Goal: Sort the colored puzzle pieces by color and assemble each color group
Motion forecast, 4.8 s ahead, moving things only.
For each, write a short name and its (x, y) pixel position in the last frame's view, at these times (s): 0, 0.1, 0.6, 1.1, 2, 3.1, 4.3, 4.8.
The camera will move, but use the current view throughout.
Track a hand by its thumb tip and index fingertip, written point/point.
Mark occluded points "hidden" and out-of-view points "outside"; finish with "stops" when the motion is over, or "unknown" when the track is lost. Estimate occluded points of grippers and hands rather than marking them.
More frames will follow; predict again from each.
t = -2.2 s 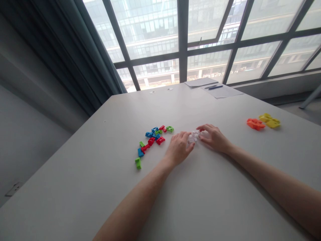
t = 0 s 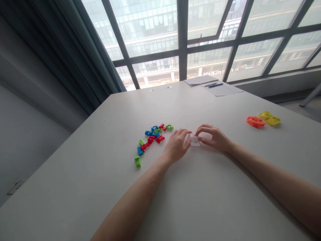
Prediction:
left hand: (190, 141)/(193, 134) (189, 140)/(193, 134) (190, 139)/(193, 136) (197, 148)/(194, 137) (194, 146)/(194, 142) (193, 144)/(191, 142) (194, 143)/(191, 142) (192, 144)/(191, 136)

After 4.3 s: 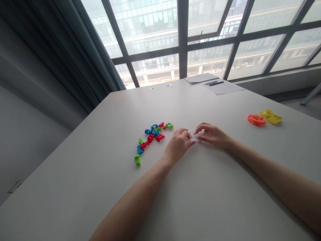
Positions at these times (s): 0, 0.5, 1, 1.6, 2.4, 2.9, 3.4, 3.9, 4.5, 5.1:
left hand: (195, 142)/(191, 140) (193, 143)/(191, 134) stops

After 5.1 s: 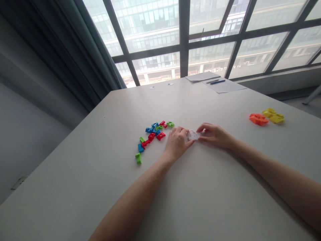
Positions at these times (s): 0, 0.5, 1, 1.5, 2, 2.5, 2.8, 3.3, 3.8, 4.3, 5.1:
left hand: (194, 140)/(190, 133) (193, 140)/(190, 132) (194, 140)/(190, 131) (194, 140)/(190, 131) (193, 141)/(188, 132) (193, 141)/(189, 136) (194, 137)/(190, 136) (190, 133)/(188, 133) (192, 138)/(190, 136) (192, 139)/(190, 137) (190, 140)/(189, 127)
right hand: (199, 138)/(199, 135) (199, 137)/(198, 135) (199, 136)/(199, 135) (199, 137)/(198, 135) (199, 133)/(198, 135) (200, 132)/(199, 133) (199, 132)/(198, 133) (199, 137)/(198, 134) (199, 137)/(197, 133) (199, 136)/(197, 133) (197, 139)/(193, 131)

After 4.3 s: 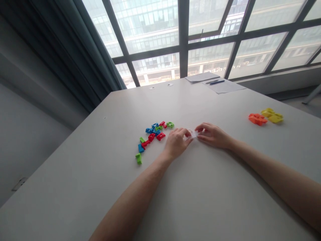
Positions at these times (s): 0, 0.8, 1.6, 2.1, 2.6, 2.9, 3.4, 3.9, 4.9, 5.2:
left hand: (192, 139)/(190, 138) (190, 141)/(188, 127) (192, 139)/(190, 132) (188, 134)/(190, 132) (183, 133)/(188, 129) (180, 132)/(186, 126) (172, 155)/(179, 147) (167, 163)/(175, 158) (167, 162)/(173, 153) unknown
right hand: (199, 136)/(197, 133) (196, 139)/(193, 131) (198, 137)/(195, 132) (198, 137)/(195, 131) (198, 137)/(194, 129) (205, 123)/(202, 123) (195, 140)/(192, 132) (204, 124)/(201, 124) (210, 126)/(206, 123) (204, 128)/(199, 123)

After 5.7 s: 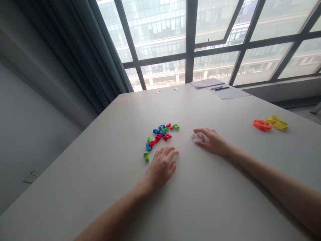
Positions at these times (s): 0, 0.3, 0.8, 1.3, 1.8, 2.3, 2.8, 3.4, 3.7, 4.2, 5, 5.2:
white puzzle piece cluster: (198, 138) (198, 138) (202, 138) (240, 143) (297, 138) (298, 137) stops
narrow red puzzle piece: (153, 143) (153, 143) (153, 143) (153, 143) (153, 143) (153, 143) (153, 143) (158, 145) (161, 146) (163, 150) (179, 163) (179, 160)
left hand: (173, 161)/(179, 154) (173, 161)/(179, 154) (174, 161)/(179, 154) (174, 161)/(179, 154) (173, 161)/(179, 154) (174, 161)/(179, 154) (174, 161)/(179, 154) (157, 150)/(158, 139) (159, 149)/(164, 140) (167, 149)/(167, 139) (182, 164)/(182, 146) (183, 166)/(180, 145)
right hand: (198, 142)/(193, 132) (198, 142)/(193, 133) (203, 142)/(195, 133) (244, 149)/(234, 135) (299, 136)/(291, 132) (296, 134)/(289, 126) (281, 136)/(270, 124) (199, 146)/(191, 141) (198, 145)/(191, 141) (196, 149)/(189, 146) (184, 164)/(184, 161) (186, 161)/(185, 159)

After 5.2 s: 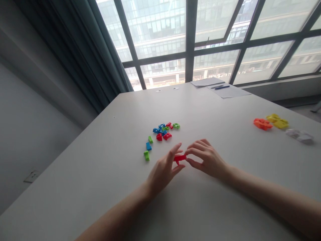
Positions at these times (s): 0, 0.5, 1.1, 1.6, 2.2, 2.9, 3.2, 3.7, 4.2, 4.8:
narrow red puzzle piece: (180, 159) (182, 156) (199, 135) stops
red puzzle piece with square hole: (168, 136) (168, 136) (168, 136) (169, 135) (172, 139) (184, 148) (187, 150) (194, 137) (192, 141) (192, 142)
left hand: (184, 165)/(181, 144) (183, 163)/(180, 156) (171, 156)/(176, 152) (171, 157)/(174, 142) (170, 140)/(170, 138) (187, 154)/(186, 148) (190, 156)/(188, 149) (178, 145)/(182, 141) (161, 140)/(162, 131) (166, 139)/(165, 132)
right hand: (187, 160)/(186, 158) (189, 156)/(188, 155) (203, 136)/(203, 136) (204, 136)/(201, 133) (205, 135)/(202, 133) (192, 152)/(190, 146) (193, 152)/(192, 148) (198, 140)/(199, 138) (195, 144)/(196, 141) (197, 139)/(197, 141)

